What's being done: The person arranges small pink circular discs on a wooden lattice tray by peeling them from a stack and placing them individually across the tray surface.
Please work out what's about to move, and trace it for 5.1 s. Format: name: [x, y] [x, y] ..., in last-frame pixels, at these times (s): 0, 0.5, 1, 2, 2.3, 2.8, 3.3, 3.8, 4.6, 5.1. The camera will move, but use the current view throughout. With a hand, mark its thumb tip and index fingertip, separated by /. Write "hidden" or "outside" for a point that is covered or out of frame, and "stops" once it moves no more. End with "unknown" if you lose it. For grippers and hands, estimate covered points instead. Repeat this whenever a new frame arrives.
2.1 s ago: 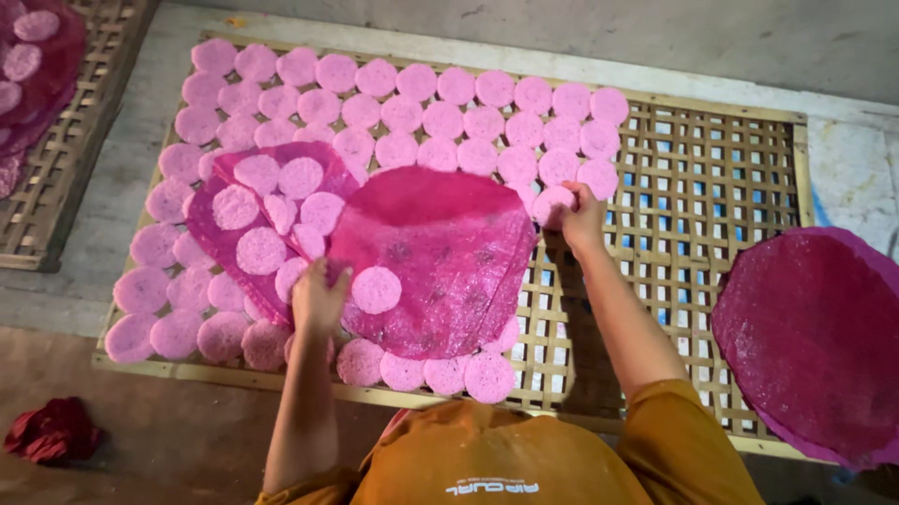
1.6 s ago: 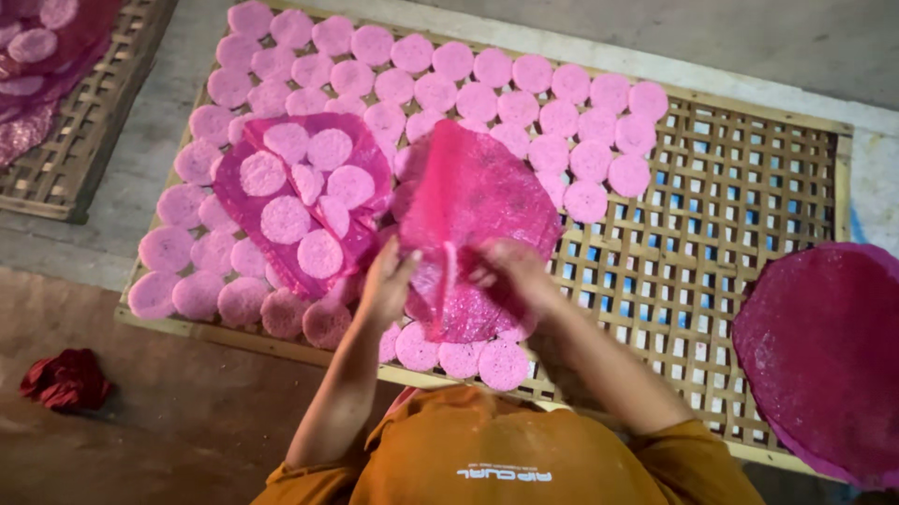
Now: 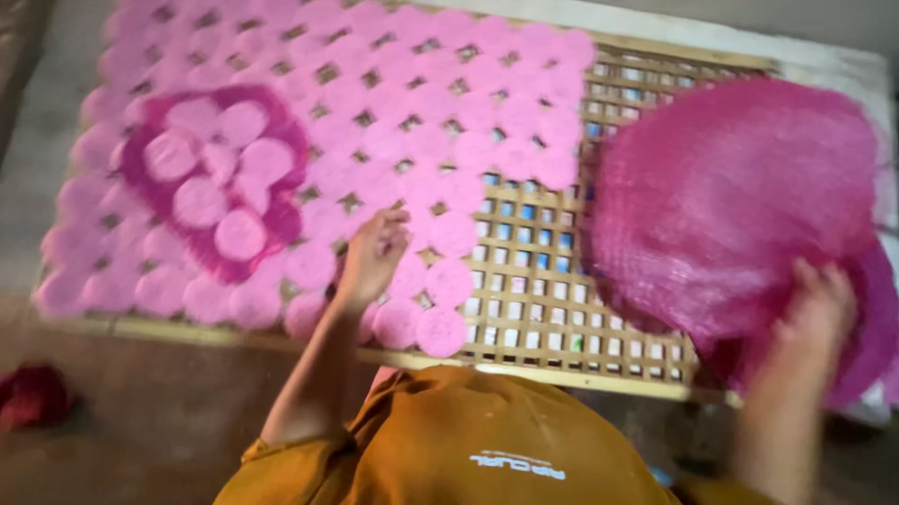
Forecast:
magenta plastic sheet: [737, 203] [722, 257] stops
magenta plastic sheet with folded edge: [215, 175] [241, 178] [249, 179] [352, 178] [310, 161] stops
pink disc: [243, 122] [243, 122] [270, 130] [420, 164] [458, 195] [500, 193] [502, 206] stops
pink disc: [195, 118] [195, 118] [223, 130] [347, 104] [347, 104] [378, 140] [460, 197] [544, 215] [535, 214] [535, 214]
pink disc: [218, 159] [244, 166] hidden hidden [339, 174] [339, 174] [339, 174] [356, 197] [515, 253] [478, 245]
pink disc: [265, 160] [265, 160] [265, 160] [265, 160] [265, 160] [265, 160] [265, 160] [265, 160] [395, 209] [423, 240]
pink disc: [170, 156] [170, 156] [192, 160] [259, 92] stops
pink disc: [201, 202] [201, 202] [221, 204] [243, 140] stops
left hand: [404, 242]/[404, 219] [317, 184]/[296, 164] [331, 158]/[323, 142] [422, 179]/[411, 164] [462, 218]/[451, 188] [381, 151]/[359, 127] [452, 217]/[445, 192] [356, 203]/[350, 181] [418, 234]/[414, 202] [439, 271]/[440, 245]
right hand: [817, 269]/[823, 262] [829, 315]/[855, 302] [614, 231]/[619, 219] [530, 233]/[529, 225] [484, 188]/[478, 186] [502, 199]/[515, 170] [494, 199]/[491, 193] [552, 221]/[571, 202] [522, 255]/[533, 234] [498, 267]/[495, 257]

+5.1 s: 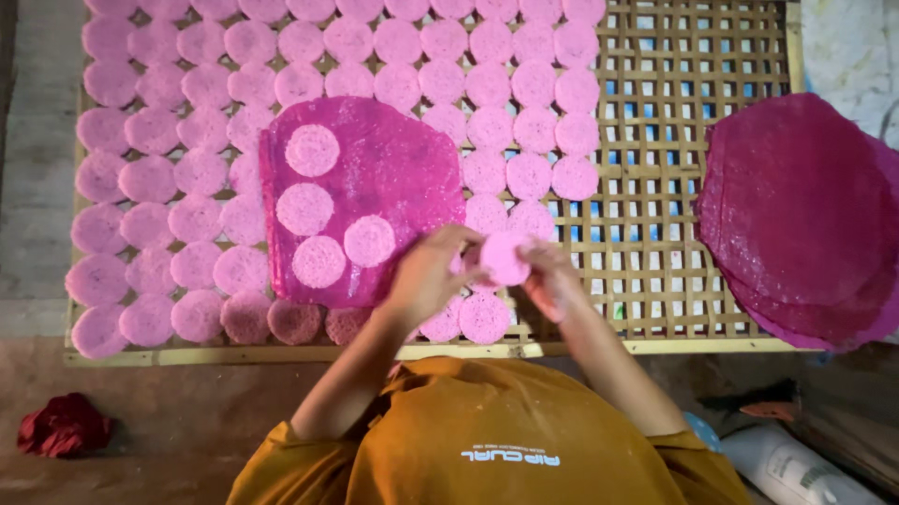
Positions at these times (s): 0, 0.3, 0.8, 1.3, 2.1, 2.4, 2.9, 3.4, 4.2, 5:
magenta plastic sheet with folded edge: [361, 196] [361, 196] [361, 196] [361, 196] [361, 196] [361, 196] [361, 196] [361, 196] [285, 199] [603, 174]
pink disc: [504, 258] [551, 227] [535, 210] stops
pink disc: [368, 240] [351, 247] [408, 289] [473, 275] [499, 259] stops
pink disc: [319, 261] [319, 261] [319, 261] [276, 257] [531, 269] [533, 275] [540, 246] stops
pink disc: [312, 150] [312, 150] [312, 150] [312, 150] [312, 150] [244, 167] [462, 265] [468, 307] [512, 305] [512, 305]
pink disc: [305, 208] [305, 208] [305, 208] [305, 208] [305, 208] [305, 208] [305, 208] [236, 195] [521, 302] [572, 292]
left hand: [478, 266]/[469, 237] [354, 250]/[344, 217] [424, 304]/[422, 271] [285, 257]/[261, 231] [272, 184]/[239, 162] [283, 173]/[251, 148] [391, 266]/[397, 234] [246, 204]/[225, 183] [396, 270]/[382, 217] [544, 295]/[547, 248]
right hand: [525, 244]/[518, 234] [559, 228]/[566, 204] [471, 274]/[448, 275] [491, 278]/[500, 246] [534, 272]/[543, 250] [542, 274]/[561, 250] [493, 264]/[488, 250] [484, 308]/[495, 284] [529, 303]/[539, 284] [648, 193]/[647, 182]

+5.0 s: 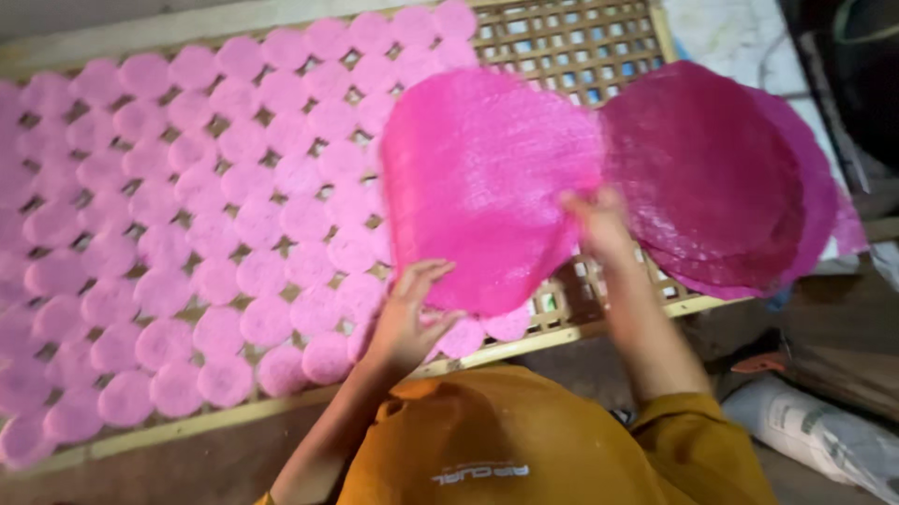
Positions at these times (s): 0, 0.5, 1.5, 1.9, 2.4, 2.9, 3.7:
magenta plastic sheet: [698, 161] [698, 161] [601, 86] hidden hidden hidden hidden
magenta plastic sheet with folded edge: [485, 189] [645, 146] [702, 135] [696, 142] [588, 158] [66, 248] outside
stack of magenta plastic sheets: [714, 180] [714, 180] [689, 145] [687, 138] [590, 168] [79, 291] outside
left hand: [460, 314]/[452, 268] [467, 279]/[464, 245] [457, 269]/[448, 238] [453, 281]/[443, 252] [330, 392]/[307, 370] outside outside
right hand: [561, 196]/[560, 185] [681, 176]/[739, 173] [741, 181]/[787, 187] [728, 179]/[745, 187] [620, 132]/[632, 127] [319, 235]/[327, 215] outside

